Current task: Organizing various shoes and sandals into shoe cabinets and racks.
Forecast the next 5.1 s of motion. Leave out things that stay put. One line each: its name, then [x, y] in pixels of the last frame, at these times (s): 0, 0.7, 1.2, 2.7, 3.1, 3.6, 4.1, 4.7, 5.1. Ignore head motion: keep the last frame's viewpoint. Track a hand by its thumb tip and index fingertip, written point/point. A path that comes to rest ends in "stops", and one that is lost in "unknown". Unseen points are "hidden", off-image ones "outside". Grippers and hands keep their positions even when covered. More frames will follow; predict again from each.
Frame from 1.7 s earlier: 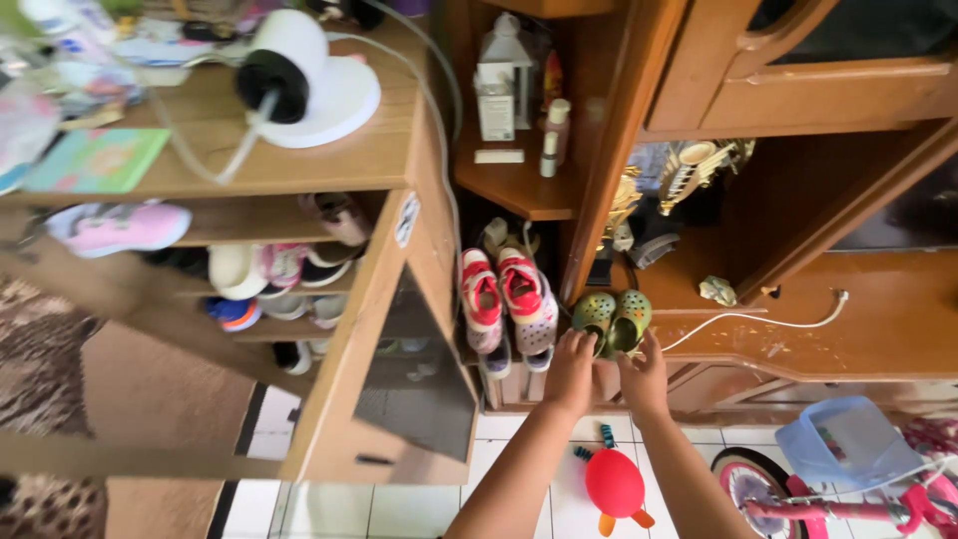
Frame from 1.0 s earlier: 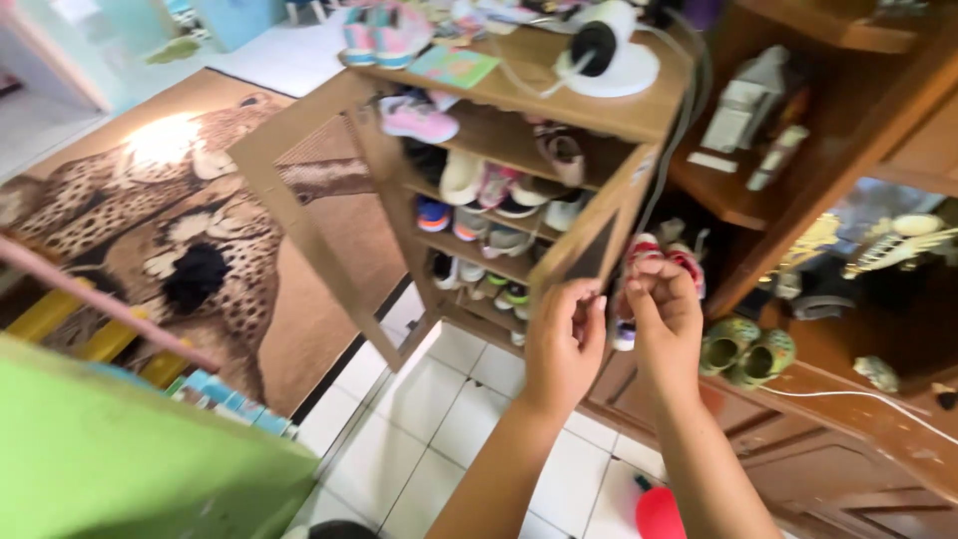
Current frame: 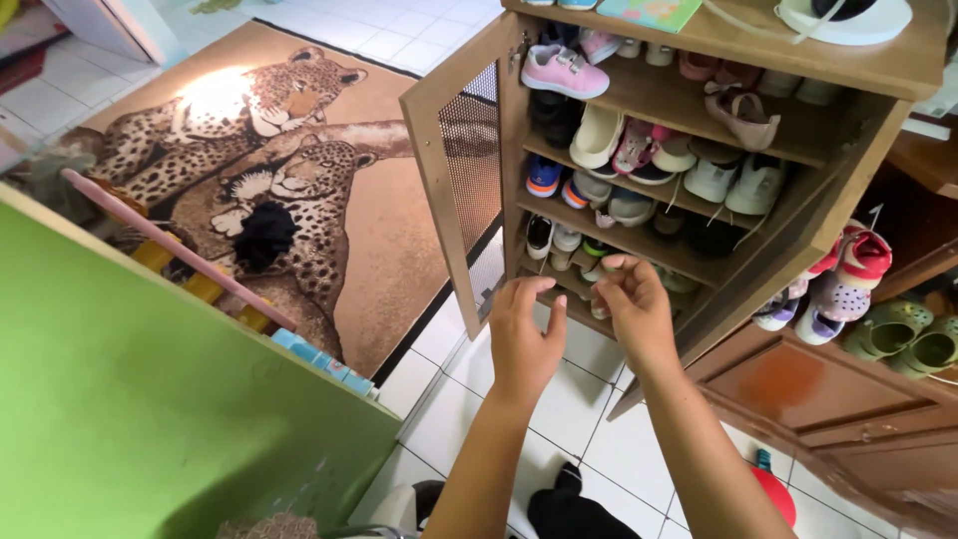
pink velcro sneaker (right shoe): [564, 72] [564, 72] [557, 72] [634, 131] [638, 132] [641, 180] [641, 218] [604, 213] [596, 201]
pink velcro sneaker (left shoe): [599, 45] [599, 45] hidden [582, 117] [596, 117] [602, 168] [600, 208] [553, 204] [549, 191]
glittery pink strap flat shoe: [742, 115] [742, 115] [742, 115] [742, 115] [742, 115] [742, 115] [742, 115] [742, 115] [755, 138]
left hand: [561, 300]/[551, 283] [561, 198]/[548, 177] [540, 104]/[534, 75] [593, 146]/[587, 134] [605, 152]/[606, 125] [624, 184]/[625, 170] [646, 241]/[632, 208] [612, 264]/[589, 231] [602, 250]/[580, 222]
right hand: [604, 280]/[608, 261] [597, 191]/[603, 177] [590, 92]/[604, 62] [615, 164]/[637, 147] [621, 154]/[642, 141] [632, 187]/[656, 170] [636, 227]/[652, 213] [655, 205]/[676, 192] [740, 173]/[796, 141]

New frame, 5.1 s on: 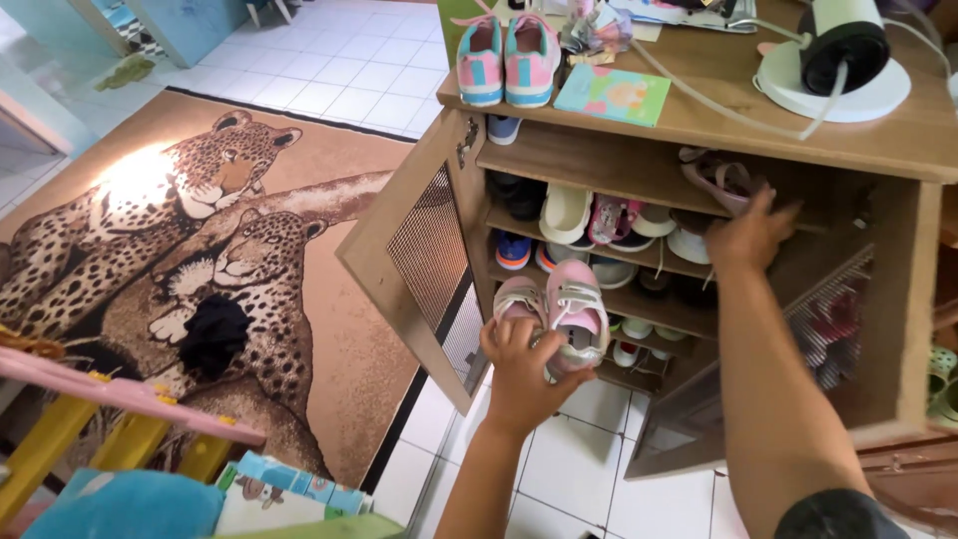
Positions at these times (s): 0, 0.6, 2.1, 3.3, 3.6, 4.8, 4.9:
pink velcro sneaker (right shoe): [576, 311] [576, 293] [565, 311] [549, 304] [552, 297] [550, 282] [549, 285]
pink velcro sneaker (left shoe): [518, 310] [527, 293] [519, 310] [504, 304] [507, 297] [503, 283] [502, 285]
pink jelly sandal with dotted insole: [605, 219] [605, 219] [605, 219] [601, 209] [600, 208] [604, 249] [604, 258]
pink jelly sandal with dotted insole: hidden [622, 203] [622, 203] [649, 198] [639, 197] [668, 240] [668, 257]
glittery pink strap flat shoe: [724, 184] [733, 169] [705, 169] stops
left hand: [599, 377]/[564, 343] [596, 352]/[563, 330] [584, 363]/[557, 345] [567, 351]/[542, 339] [571, 345]/[545, 331] [566, 332]/[544, 311] [565, 333]/[544, 314]
right hand: [717, 222]/[769, 181] [746, 216]/[749, 187] [755, 215]/[767, 191] [612, 233]/[631, 192] [604, 226]/[619, 197] [638, 272]/[635, 267] [638, 287]/[640, 283]

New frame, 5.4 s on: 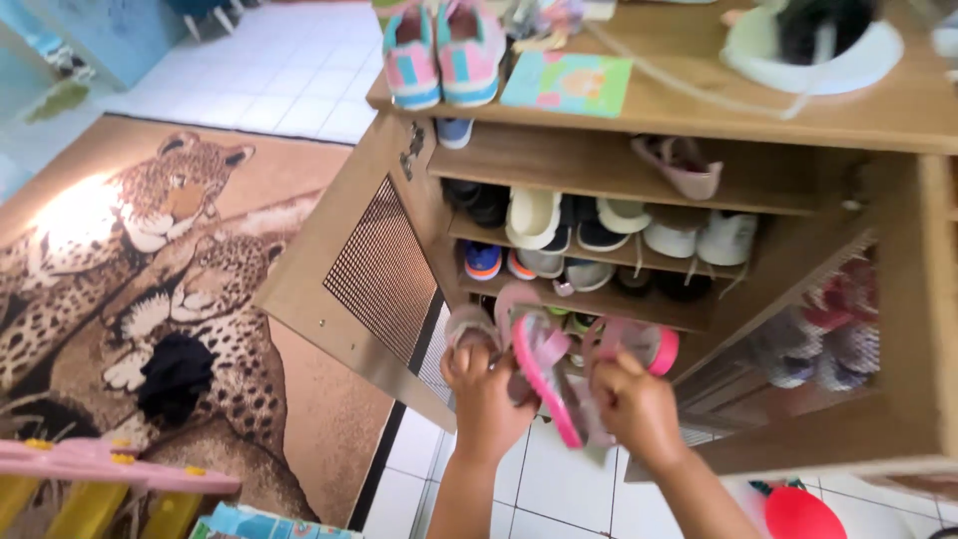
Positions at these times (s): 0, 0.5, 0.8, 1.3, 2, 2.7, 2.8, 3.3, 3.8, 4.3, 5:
pink velcro sneaker (right shoe): [518, 311] [580, 443] [640, 502] outside hidden hidden hidden hidden hidden hidden outside
pink velcro sneaker (left shoe): [472, 331] [541, 425] hidden hidden hidden hidden hidden hidden hidden hidden hidden
pink jelly sandal with dotted insole: [551, 374] [638, 437] outside outside outside outside outside outside outside outside outside
pink jelly sandal with dotted insole: [632, 344] [711, 430] [819, 532] outside outside outside outside outside outside outside outside
left hand: [541, 390]/[520, 354] [605, 463]/[571, 436] [643, 520]/[619, 507] outside outside outside outside outside outside outside outside/[956, 437]
right hand: [610, 388]/[608, 385] [664, 455]/[668, 433] outside/[739, 524] outside outside outside outside outside outside outside outside

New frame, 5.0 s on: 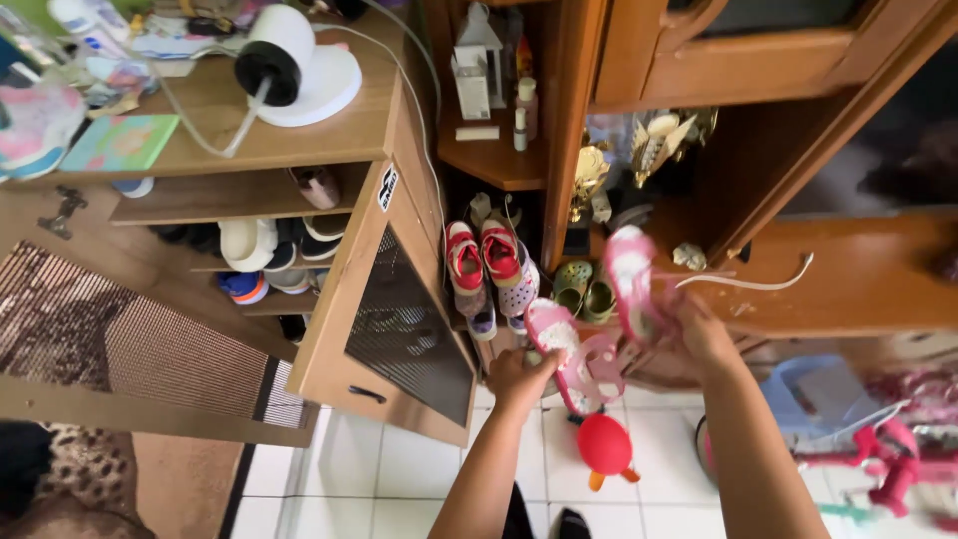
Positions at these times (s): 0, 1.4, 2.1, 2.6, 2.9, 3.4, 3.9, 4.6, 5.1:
pink velcro sneaker (right shoe): [599, 364] [597, 323] [559, 304] [567, 304] [582, 301] [625, 290] [705, 250] [742, 270] [740, 278]
pink velcro sneaker (left shoe): hidden hidden hidden hidden hidden [575, 263] [661, 229] [702, 244] [684, 237]
pink jelly sandal with dotted insole: [560, 350] [581, 299] [630, 269] [632, 273] [633, 276] [638, 254] stops
pink jelly sandal with dotted insole: [633, 283] [587, 255] stops
left hand: [563, 354]/[540, 359] [577, 300]/[563, 314] [558, 312]/[545, 308] [555, 318]/[551, 302] [567, 324]/[558, 301] [616, 334]/[608, 309] [672, 295]/[679, 275] [692, 279]/[724, 265] [694, 281]/[708, 273]
right hand: [667, 298]/[650, 302] [629, 329]/[614, 319] [642, 281]/[655, 273] [648, 279]/[669, 284] [644, 295]/[647, 294] [678, 283]/[671, 276] [672, 305]/[690, 268] [718, 307]/[731, 283] [711, 309]/[715, 289]

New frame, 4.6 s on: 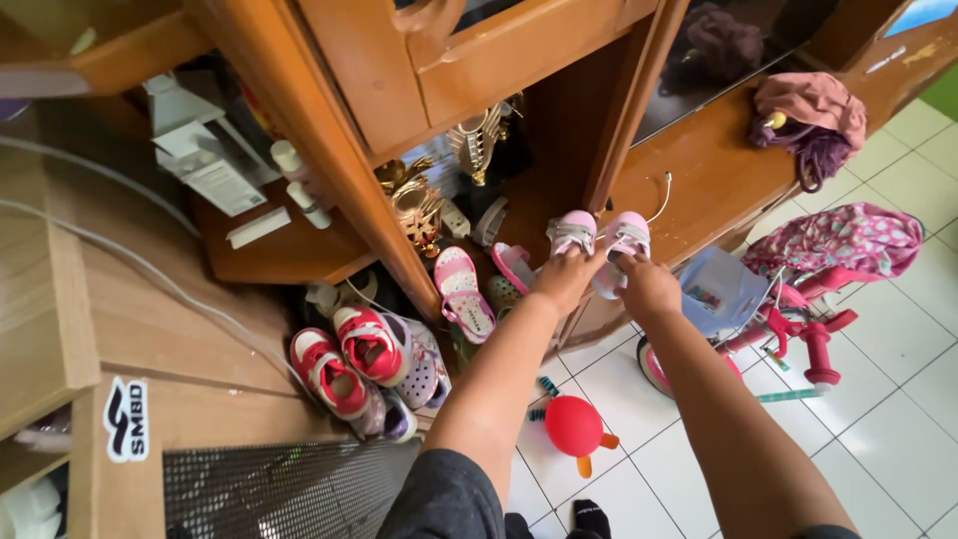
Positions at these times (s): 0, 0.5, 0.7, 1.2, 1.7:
pink velcro sneaker (left shoe): [572, 240] [551, 237] [565, 246] [571, 237] [570, 251]
left hand: [579, 278]/[603, 251] [582, 277]/[592, 263] [580, 262]/[580, 256] [594, 294]/[592, 275] [563, 303]/[545, 269]
right hand: [616, 295]/[617, 264] [610, 293]/[604, 270] [605, 289]/[601, 264] [584, 304]/[594, 256] [565, 306]/[575, 269]

